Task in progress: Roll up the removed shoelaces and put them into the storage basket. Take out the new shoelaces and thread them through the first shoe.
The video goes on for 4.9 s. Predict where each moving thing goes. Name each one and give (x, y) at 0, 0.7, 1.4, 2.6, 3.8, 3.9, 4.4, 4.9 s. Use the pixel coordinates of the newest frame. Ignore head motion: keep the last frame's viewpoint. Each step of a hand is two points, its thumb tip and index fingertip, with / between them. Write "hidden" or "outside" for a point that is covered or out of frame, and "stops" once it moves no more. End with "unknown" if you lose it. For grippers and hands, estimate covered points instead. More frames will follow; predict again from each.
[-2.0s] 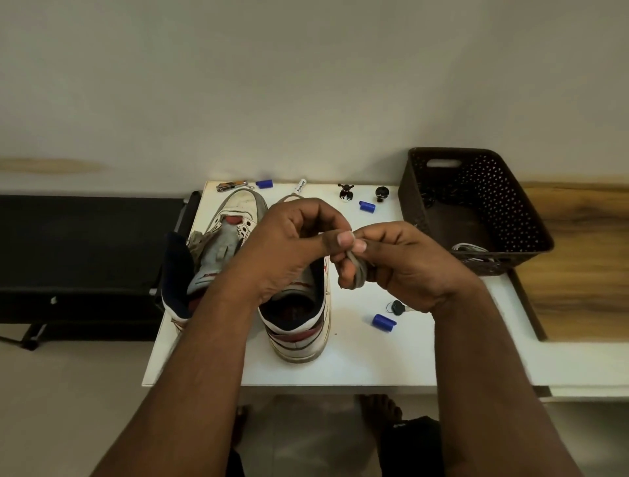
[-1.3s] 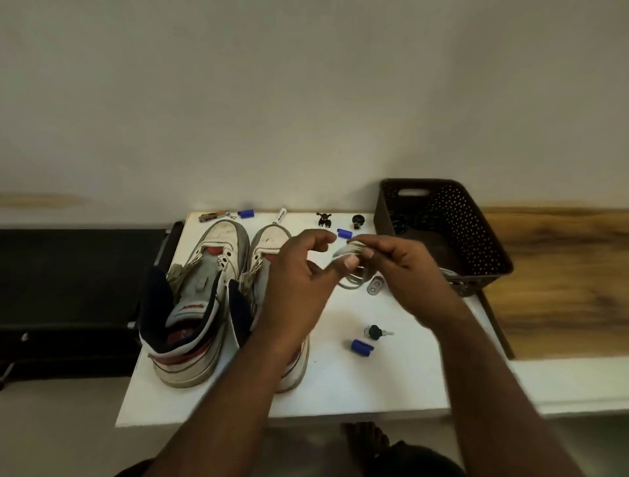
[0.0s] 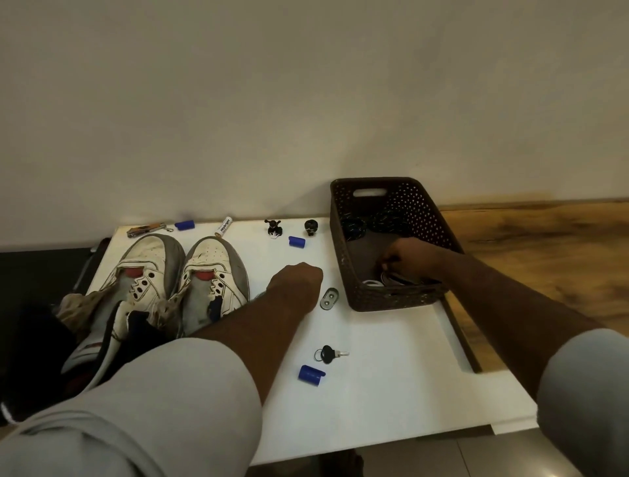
grey shoelace: (395, 278) (408, 282) stops
black shoelace: (388, 221) (381, 219) (390, 181) (206, 324) (110, 299) (67, 303) (9, 304) (88, 389)
white sneaker with navy lining: (200, 300) (200, 300) (200, 300) (201, 336) (189, 347) stops
left hand: (303, 290)/(307, 280) (310, 290)/(314, 267) (316, 305)/(305, 277) (252, 390)/(252, 363) outside/(17, 273) (55, 305)/(73, 274) outside (29, 270)/(11, 225)
right hand: (384, 264)/(378, 265) (386, 223)/(376, 214) (401, 178)/(398, 176) (223, 319)/(226, 292) (129, 303)/(118, 276) (85, 319)/(75, 280) (167, 274)/(179, 266) (152, 273)/(138, 279)

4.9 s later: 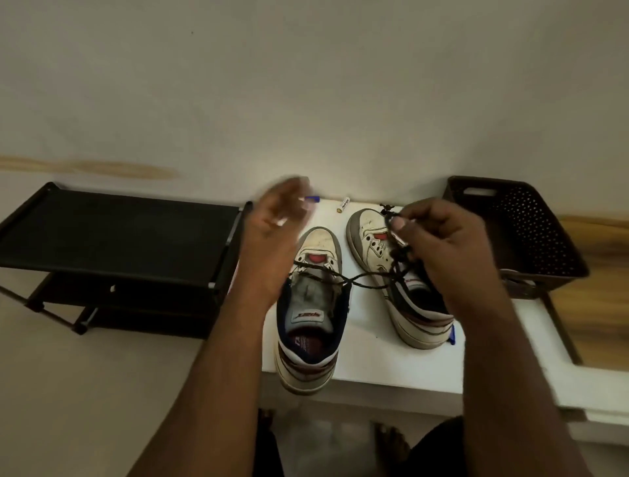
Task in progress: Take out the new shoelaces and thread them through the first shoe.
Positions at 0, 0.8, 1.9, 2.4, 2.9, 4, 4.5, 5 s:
black shoelace: (369, 278) (326, 230) (378, 285) (337, 216) (349, 271) (386, 239) (379, 226) (406, 227)
left hand: (309, 208)/(297, 178) (218, 182)/(255, 203) (379, 241)/(381, 239) (186, 197)/(200, 206) (294, 192)/(293, 169) (328, 233)/(326, 233) (309, 227)/(306, 239) (299, 235)/(299, 246)
right hand: (396, 219)/(396, 220) (471, 192)/(462, 203) (370, 243)/(370, 229) (448, 223)/(451, 222) (392, 234)/(400, 205) (398, 232)/(426, 183) (393, 226)/(412, 192) (340, 243)/(348, 232)

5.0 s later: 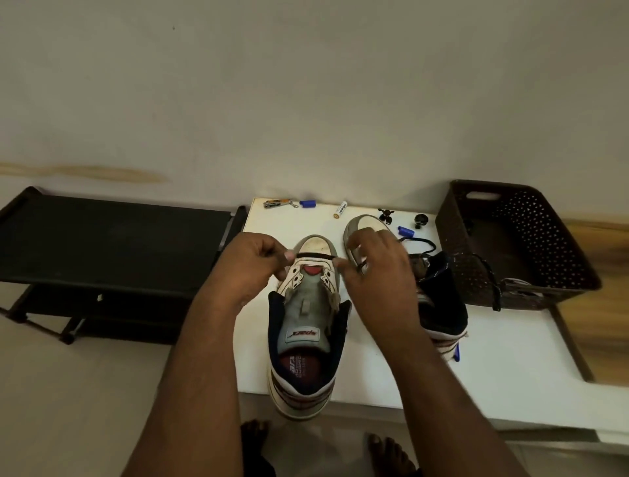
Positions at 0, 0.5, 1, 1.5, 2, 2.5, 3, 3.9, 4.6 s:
black shoelace: (408, 241) (388, 231) (384, 236) (385, 235) (383, 236) (384, 236) (383, 235) (382, 237) (376, 237)
white sneaker with navy lining: (306, 327) (317, 357) (316, 355) (319, 354) (320, 355) (320, 354) (321, 354) (318, 358) (321, 359)
left hand: (292, 249)/(292, 260) (297, 269)/(296, 270) (306, 281)/(300, 270) (306, 279)/(294, 248) (300, 279)/(285, 239) (299, 280)/(288, 229) (309, 287)/(298, 235) (318, 318)/(304, 248) (317, 290)/(308, 290)
right hand: (337, 258)/(345, 245) (340, 306)/(329, 292) (321, 303)/(320, 294) (322, 302)/(320, 293) (321, 302)/(319, 295) (320, 303)/(319, 295) (320, 302)/(318, 293) (324, 294)/(318, 290) (323, 293)/(316, 291)

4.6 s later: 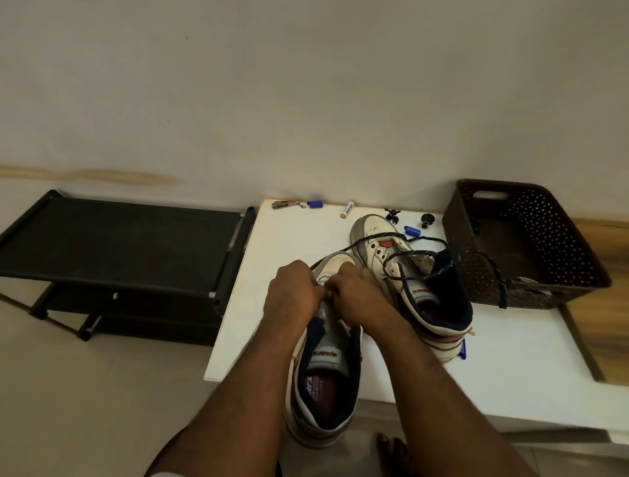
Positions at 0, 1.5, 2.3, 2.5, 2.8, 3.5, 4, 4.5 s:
black shoelace: (381, 235) (380, 234) (339, 240) (351, 242) (352, 244) (347, 242) (335, 239) (333, 241)
white sneaker with navy lining: (325, 352) (321, 327) (321, 327) (321, 327) (321, 327) (321, 327) (324, 331) (324, 331)
left hand: (323, 287)/(314, 287) (356, 209)/(375, 270) (247, 215)/(246, 208) (316, 233)/(294, 180) (340, 272)/(358, 250) (311, 252)/(323, 236) (317, 273)/(318, 270) (323, 278)/(329, 269)
right hand: (329, 290)/(322, 289) (384, 245)/(380, 240) (389, 267)/(385, 255) (366, 259)/(367, 264) (362, 260)/(365, 271) (367, 263)/(361, 253) (350, 274)/(342, 259) (354, 271)/(352, 252)

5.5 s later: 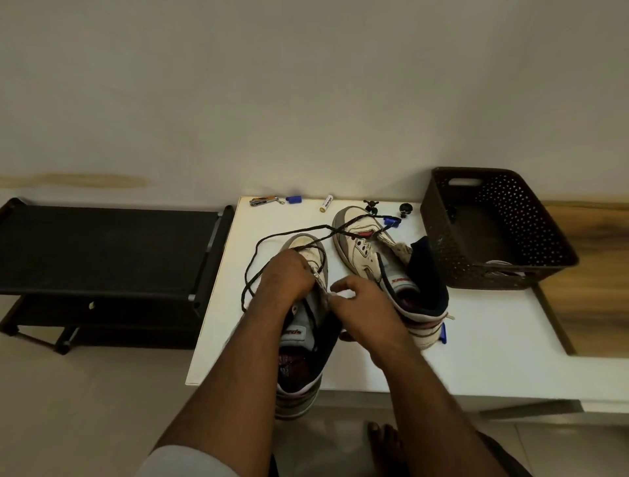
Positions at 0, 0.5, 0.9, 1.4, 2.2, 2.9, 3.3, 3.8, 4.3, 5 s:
black shoelace: (314, 234) (308, 237) (297, 237) (288, 249) (285, 207) (290, 210) (300, 216) (301, 225) (281, 206) (279, 203)
white sneaker with navy lining: (303, 329) (293, 338) (290, 320) (289, 315) stops
left hand: (303, 270)/(304, 271) (314, 304)/(311, 315) (283, 308)/(292, 326) (296, 332)/(272, 326) (273, 157)/(277, 182) (294, 154)/(289, 158) (292, 169)/(287, 143) (298, 170)/(300, 156) (281, 154)/(275, 129) (274, 146)/(274, 133)
right hand: (325, 296)/(324, 291) (340, 296)/(337, 311) (320, 279)/(311, 254) (297, 264)/(292, 258) (293, 177)/(288, 167) (293, 173)/(287, 164) (300, 180)/(295, 172) (300, 188)/(296, 178) (284, 214)/(278, 205) (280, 213)/(271, 207)

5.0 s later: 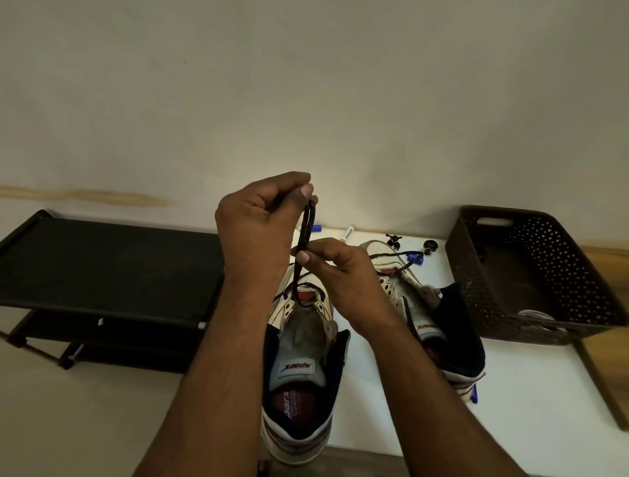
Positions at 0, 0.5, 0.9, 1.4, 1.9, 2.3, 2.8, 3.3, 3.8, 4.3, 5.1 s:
black shoelace: (303, 244) (304, 246) (300, 263) (304, 244) (312, 252) (311, 275) (308, 277) (329, 260) (304, 237) (321, 164) (328, 133)
white sneaker with navy lining: (300, 359) (300, 359) (300, 359) (300, 359) (300, 359) (300, 368) (305, 364) (310, 361) (312, 348) (307, 361) (308, 360)
left hand: (303, 187)/(303, 173) (308, 189)/(295, 160) (311, 202)/(296, 186) (303, 188)/(291, 193) (277, 208)/(264, 195) (314, 307)/(309, 274) (329, 299)/(297, 261) (333, 304)/(321, 276) (327, 295)/(312, 262) (325, 305)/(297, 267) (318, 222)/(336, 234)
right hand: (301, 253)/(292, 246) (313, 229)/(308, 210) (300, 243)/(296, 235) (295, 258)/(290, 256) (306, 261)/(297, 262) (311, 257)/(304, 262) (304, 253)/(297, 259) (327, 220)/(320, 226) (302, 195)/(294, 207) (342, 10)/(336, 18) outside

